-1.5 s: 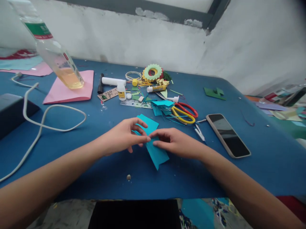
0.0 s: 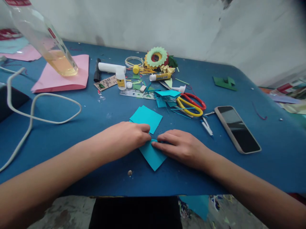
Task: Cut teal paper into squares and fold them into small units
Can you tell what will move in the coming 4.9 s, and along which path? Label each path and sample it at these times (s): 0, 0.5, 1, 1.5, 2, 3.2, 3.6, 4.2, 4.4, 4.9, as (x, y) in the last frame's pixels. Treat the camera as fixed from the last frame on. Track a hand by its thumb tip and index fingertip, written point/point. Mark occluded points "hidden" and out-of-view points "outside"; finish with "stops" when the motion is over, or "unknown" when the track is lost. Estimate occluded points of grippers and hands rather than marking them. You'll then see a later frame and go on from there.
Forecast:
smartphone in pale pink case: (237, 129) (237, 129) (237, 129) (237, 129) (233, 126) (258, 129) (269, 132) (279, 135) (281, 136) (259, 135)
left hand: (144, 140)/(145, 144) (143, 146)/(142, 147) (142, 146)/(143, 147) (146, 145)/(145, 142) (149, 145)/(147, 142) (148, 144)/(149, 141) (149, 142)/(150, 144) (150, 140)/(150, 143) (150, 140)/(150, 141) (148, 142)/(147, 140)
right hand: (161, 147)/(153, 145) (160, 148)/(153, 147) (161, 148)/(154, 146) (171, 152)/(164, 150) (223, 126)/(237, 119) (229, 135)/outside (232, 135)/outside (238, 136)/outside (241, 137)/outside (224, 131)/(285, 131)

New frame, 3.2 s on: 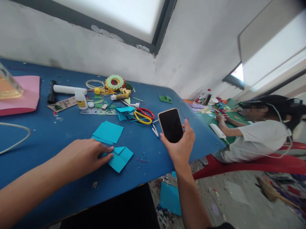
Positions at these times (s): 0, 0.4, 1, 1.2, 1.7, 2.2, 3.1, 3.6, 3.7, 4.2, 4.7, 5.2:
smartphone in pale pink case: (171, 127) (174, 127) (179, 128) (179, 128) (175, 130) (179, 134) (178, 136) (180, 138) (179, 138) (177, 136) (158, 145) (146, 144)
right hand: (164, 133)/(186, 118) (164, 133)/(191, 120) (167, 133)/(194, 122) (168, 133)/(191, 123) (161, 131)/(184, 125) (171, 141)/(182, 132) (188, 124)/(183, 124) (194, 124)/(184, 126) (192, 124)/(183, 126) (185, 132)/(185, 129) (166, 151)/(167, 131) (143, 159)/(157, 131)

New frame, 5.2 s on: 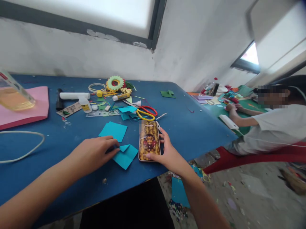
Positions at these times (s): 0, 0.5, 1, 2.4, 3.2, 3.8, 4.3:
smartphone in pale pink case: (149, 141) (149, 143) (143, 141) (179, 121) (179, 119) (170, 118) (170, 118)
left hand: (119, 149)/(118, 150) (119, 150)/(118, 149) (116, 151)/(118, 150) (115, 149)/(116, 152) (117, 148)/(118, 153) (114, 155)/(116, 154) (113, 157)/(113, 160)
right hand: (147, 155)/(160, 127) (143, 147)/(156, 124) (138, 144)/(155, 122) (174, 120)/(185, 107) (172, 112)/(181, 105) (130, 152)/(126, 150) (122, 169)/(119, 149)

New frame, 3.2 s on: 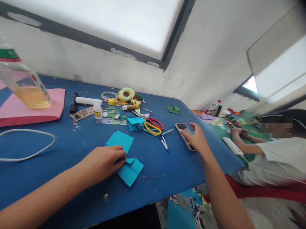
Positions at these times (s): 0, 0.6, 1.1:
left hand: (124, 160)/(123, 164) (119, 167)/(121, 166) (119, 169)/(117, 172)
right hand: (180, 129)/(188, 123) (136, 165)/(132, 163) (127, 184)/(125, 161)

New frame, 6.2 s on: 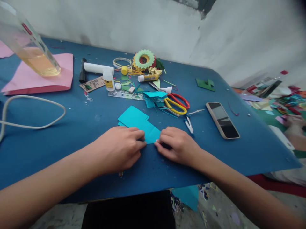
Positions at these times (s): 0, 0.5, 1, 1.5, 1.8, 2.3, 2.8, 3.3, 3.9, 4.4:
folded teal paper square: (150, 134) (153, 134) (153, 140) (153, 139) (152, 140) (149, 143) (146, 136) stops
left hand: (141, 149)/(144, 149) (140, 140)/(146, 139) (138, 141)/(146, 140) (140, 149)/(146, 142) (141, 151)/(145, 141) (139, 144)/(142, 139) (138, 127)/(140, 124) (142, 128)/(142, 126) (145, 134)/(145, 132) (144, 137)/(146, 133)
right hand: (156, 143)/(160, 148) (160, 128)/(147, 124) (156, 135)/(149, 133) (154, 139)/(150, 139) (154, 139)/(150, 138) (152, 141)/(148, 133) (154, 127)/(155, 130) (151, 130)/(151, 129) (152, 133)/(149, 131) (152, 134)/(149, 133)

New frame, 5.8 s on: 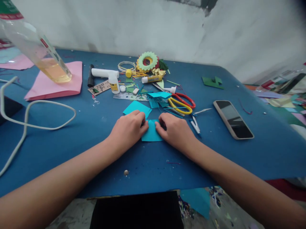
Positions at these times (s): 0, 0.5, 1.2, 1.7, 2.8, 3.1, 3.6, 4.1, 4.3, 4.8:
left hand: (146, 122)/(142, 125) (148, 131)/(148, 129) (150, 131)/(148, 129) (150, 130)/(149, 125) (150, 127)/(151, 124) stops
right hand: (158, 123)/(159, 124) (156, 130)/(153, 126) (156, 130)/(153, 127) (156, 130)/(153, 127) (156, 130)/(153, 128) (156, 131)/(151, 128) stops

